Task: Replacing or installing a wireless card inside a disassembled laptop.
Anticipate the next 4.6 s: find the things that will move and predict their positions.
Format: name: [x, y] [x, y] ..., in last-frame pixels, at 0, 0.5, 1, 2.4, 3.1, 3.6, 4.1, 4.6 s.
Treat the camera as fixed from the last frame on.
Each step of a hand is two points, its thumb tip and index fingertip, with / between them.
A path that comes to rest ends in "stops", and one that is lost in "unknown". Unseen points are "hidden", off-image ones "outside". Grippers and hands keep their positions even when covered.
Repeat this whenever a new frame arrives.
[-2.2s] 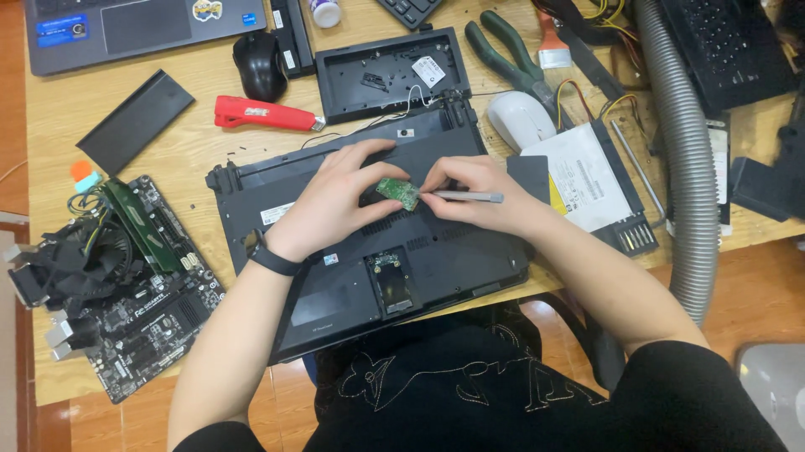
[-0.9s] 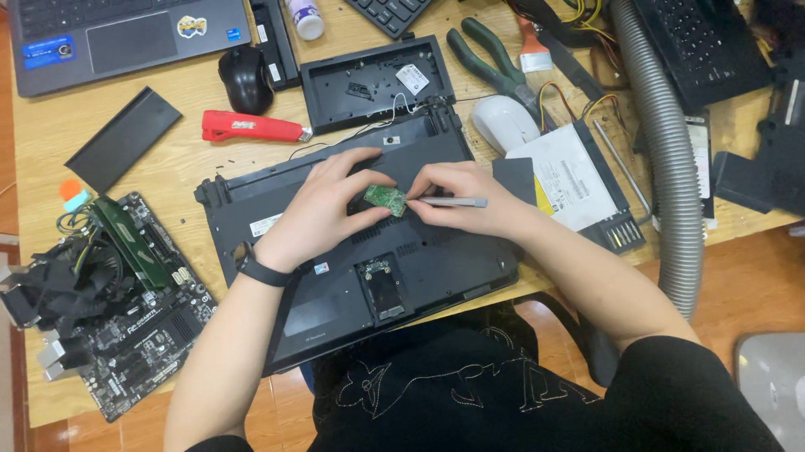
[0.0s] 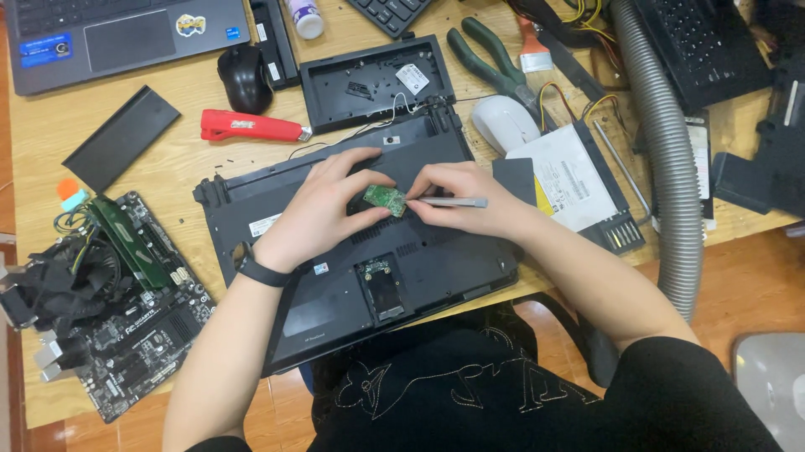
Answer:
silver precision screwdriver: [447, 201] [456, 200] [453, 195] stops
left hand: [385, 216]/[388, 186] [389, 214]/[387, 184] [388, 212]/[381, 184] [388, 213]/[382, 185] [388, 213]/[382, 185] [386, 202]/[384, 157] [390, 214]/[387, 157] [390, 215]/[387, 168]
right hand: [413, 208]/[416, 198] [421, 207]/[422, 197] [419, 200]/[420, 188] [419, 196]/[424, 186] [419, 198]/[425, 187] [424, 193]/[426, 182] [425, 197]/[430, 190] [425, 205]/[426, 195]

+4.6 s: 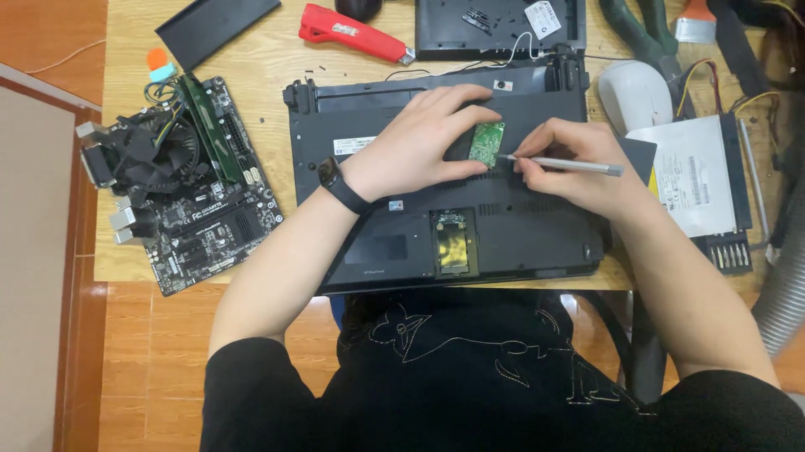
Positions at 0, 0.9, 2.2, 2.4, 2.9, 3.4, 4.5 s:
right hand: [521, 170]/[524, 160] [520, 169]/[523, 159] [520, 160]/[523, 151] [524, 150]/[524, 140] stops

